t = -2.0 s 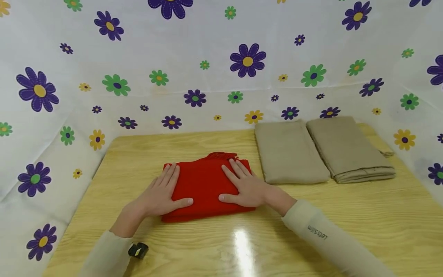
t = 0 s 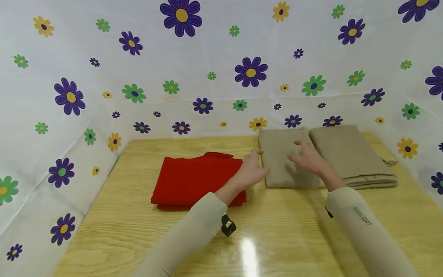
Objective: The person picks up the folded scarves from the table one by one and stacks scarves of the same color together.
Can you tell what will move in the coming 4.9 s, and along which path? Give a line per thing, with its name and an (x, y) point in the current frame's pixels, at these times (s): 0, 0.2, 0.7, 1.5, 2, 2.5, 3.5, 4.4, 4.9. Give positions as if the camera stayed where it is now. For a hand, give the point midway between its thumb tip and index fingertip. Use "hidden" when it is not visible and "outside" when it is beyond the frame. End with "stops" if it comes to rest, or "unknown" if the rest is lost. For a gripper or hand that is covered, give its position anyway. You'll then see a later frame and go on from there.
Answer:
folded beige scarf: (289, 157) (289, 157) (290, 157) (289, 157) (289, 157) (291, 160) (292, 163) (291, 166) (290, 168)
left hand: (256, 158) (259, 158) (267, 163) (271, 166) (272, 167) (270, 169) (269, 172) (269, 176) (268, 178)
right hand: (281, 147) (288, 150) (291, 158) (293, 157) (291, 154) (287, 162) (287, 166) (286, 169) (288, 169)

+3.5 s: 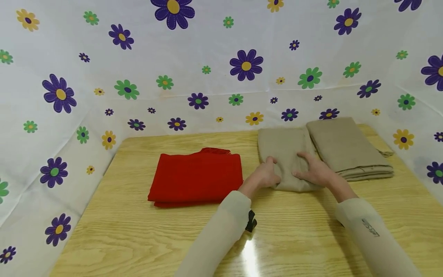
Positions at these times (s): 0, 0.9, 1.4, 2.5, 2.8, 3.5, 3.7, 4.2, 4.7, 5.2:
folded beige scarf: (289, 158) (288, 161) (287, 163) (287, 166) (288, 167) (288, 172) stops
left hand: (266, 167) (266, 170) (265, 173) (262, 178) (260, 178) (256, 178) (256, 177) (256, 178) (263, 183) (282, 195)
right hand: (284, 160) (283, 163) (285, 164) (297, 155) (297, 157) (295, 159) (295, 160) (297, 160) (297, 160) (299, 158)

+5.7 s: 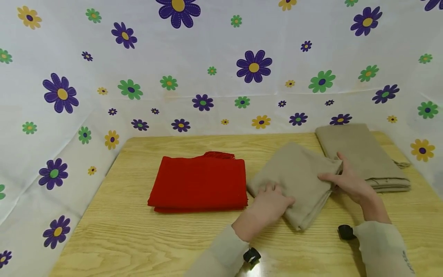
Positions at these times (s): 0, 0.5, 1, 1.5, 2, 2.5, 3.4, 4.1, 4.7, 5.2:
folded beige scarf: (295, 183) (297, 189) (298, 189) (298, 191) (298, 193) (298, 193) (298, 192) (298, 192) (300, 192) (302, 197)
left hand: (276, 201) (264, 203) (277, 217) (269, 208) (273, 209) (274, 210) (275, 210) (275, 209) (278, 216) (280, 220)
right hand: (314, 161) (312, 176) (314, 169) (318, 190) (325, 197) (325, 199) (325, 198) (325, 198) (328, 199) (330, 202)

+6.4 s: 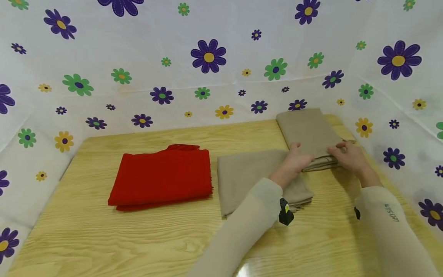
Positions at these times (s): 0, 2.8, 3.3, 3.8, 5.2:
folded beige scarf: (314, 138) (321, 144) (319, 138) (290, 142) (265, 179)
left hand: (295, 149) (297, 139) (277, 135) (244, 126) (222, 168)

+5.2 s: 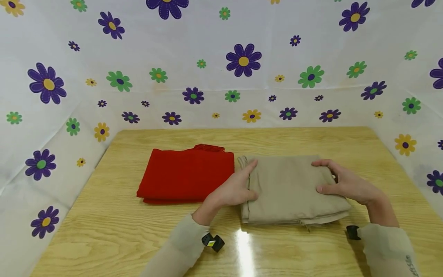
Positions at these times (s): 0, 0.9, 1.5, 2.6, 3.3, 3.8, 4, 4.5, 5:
folded beige scarf: (292, 189) (294, 187) (291, 187) (290, 190) (289, 190) (287, 183) (286, 178) (285, 175) (285, 174)
left hand: (248, 172) (250, 174) (256, 177) (262, 189) (260, 194) (259, 187) (257, 182) (256, 179) (254, 184)
right hand: (302, 173) (306, 175) (304, 183) (297, 183) (298, 194) (295, 187) (293, 184) stops

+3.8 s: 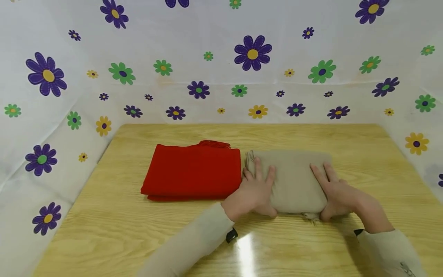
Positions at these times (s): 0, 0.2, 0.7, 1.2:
folded beige scarf: (295, 182) (294, 176) (293, 173) (293, 172)

